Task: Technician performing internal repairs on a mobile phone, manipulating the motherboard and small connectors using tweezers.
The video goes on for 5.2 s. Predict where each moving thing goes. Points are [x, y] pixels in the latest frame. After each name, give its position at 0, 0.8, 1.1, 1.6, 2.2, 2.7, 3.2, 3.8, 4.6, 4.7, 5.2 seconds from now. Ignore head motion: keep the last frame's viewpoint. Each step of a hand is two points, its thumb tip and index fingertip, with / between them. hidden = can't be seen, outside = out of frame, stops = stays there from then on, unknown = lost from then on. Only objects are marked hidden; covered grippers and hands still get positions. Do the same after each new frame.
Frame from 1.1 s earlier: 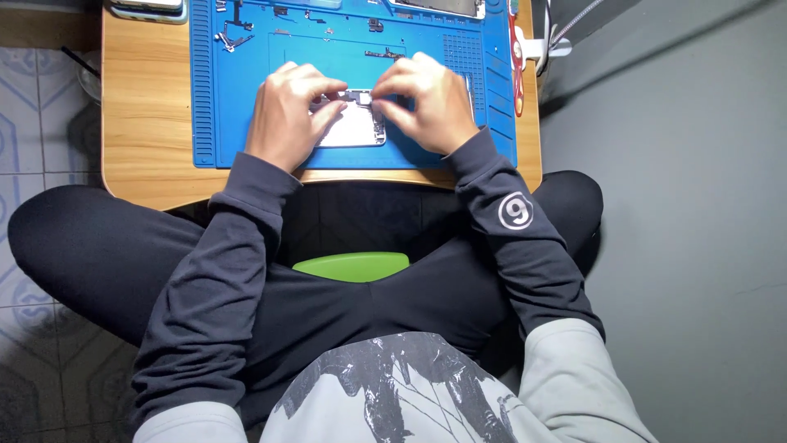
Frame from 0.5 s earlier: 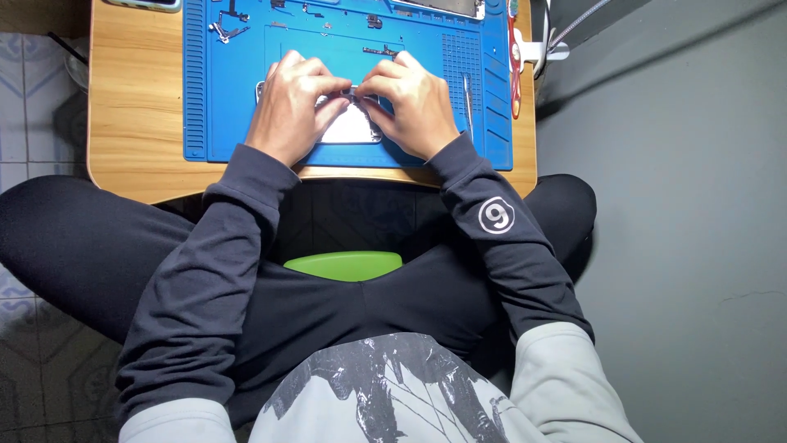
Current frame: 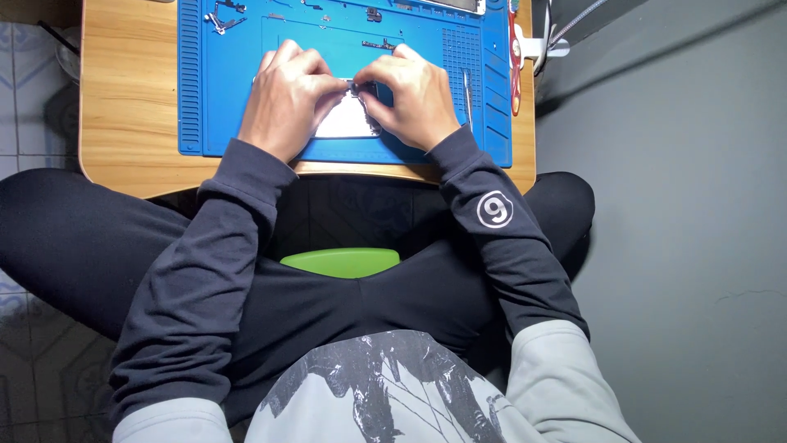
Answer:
metal tweezers: [467, 100] [467, 100] [467, 100] [467, 100] [467, 100] [467, 100] [467, 100] [467, 100] [467, 100] [465, 99] [453, 92]
left hand: [345, 94]/[345, 83] [353, 91]/[348, 87] [351, 92]/[348, 84] [350, 89]/[338, 84] [349, 89]/[333, 87] [341, 89]/[330, 90] [349, 91]/[340, 93] [343, 109]/[348, 103] [365, 135]/[357, 96] [369, 137]/[357, 96] [371, 139]/[359, 100]
right hand: [363, 87]/[361, 84] [362, 86]/[364, 91] [360, 86]/[363, 90] [357, 89]/[355, 94] [356, 90]/[354, 93] [356, 89]/[354, 94] [355, 88]/[356, 94] [363, 87]/[362, 83] [369, 85]/[368, 85] [385, 76]/[384, 76] [457, 92]/[459, 84]

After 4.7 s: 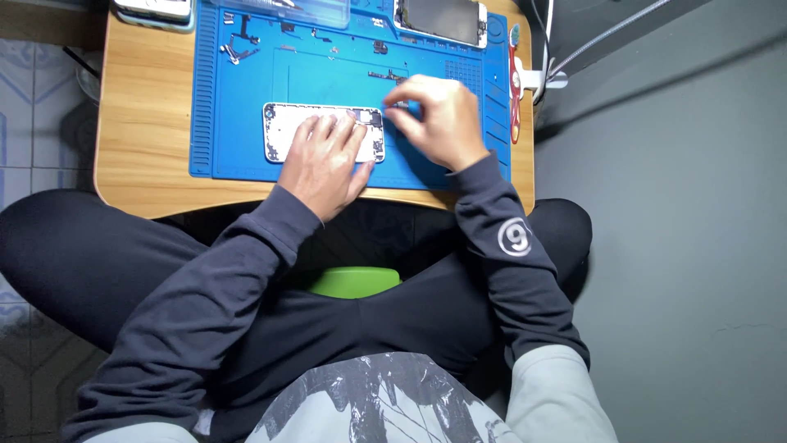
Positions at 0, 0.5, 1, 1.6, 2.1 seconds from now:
metal tweezers: [467, 127] [456, 122] [442, 117] [463, 77] [467, 61]
left hand: [374, 162]/[363, 123] [375, 163]/[365, 127] [377, 167]/[367, 130] [390, 174]/[366, 126] [385, 167]/[367, 126]
right hand: [390, 106]/[389, 105] [459, 120]/[461, 113] [459, 99]/[444, 89] [446, 67]/[441, 66] [449, 52]/[447, 61]

